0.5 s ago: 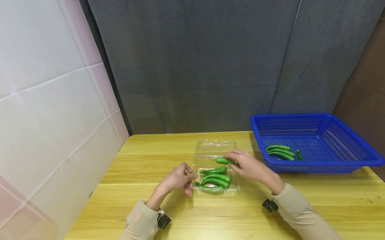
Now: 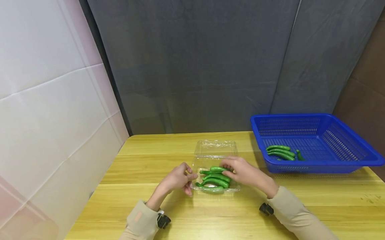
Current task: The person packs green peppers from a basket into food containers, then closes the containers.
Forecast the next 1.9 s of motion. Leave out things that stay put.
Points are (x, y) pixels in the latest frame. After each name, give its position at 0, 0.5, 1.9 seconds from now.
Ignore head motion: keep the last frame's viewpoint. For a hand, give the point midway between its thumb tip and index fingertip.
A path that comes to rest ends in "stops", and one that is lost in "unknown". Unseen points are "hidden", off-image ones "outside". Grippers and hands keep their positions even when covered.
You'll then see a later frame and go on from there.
green pepper with thin stem: (220, 169) (216, 177) (222, 175)
right hand: (212, 170) (210, 178) unknown

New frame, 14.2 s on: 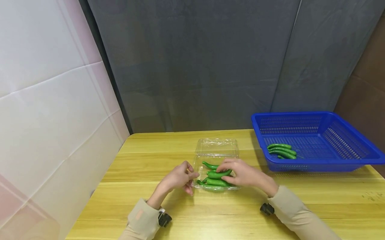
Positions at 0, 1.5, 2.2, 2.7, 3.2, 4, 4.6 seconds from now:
right hand: (211, 175) (209, 174) (218, 161) (227, 150) (237, 143) (248, 138) (257, 137)

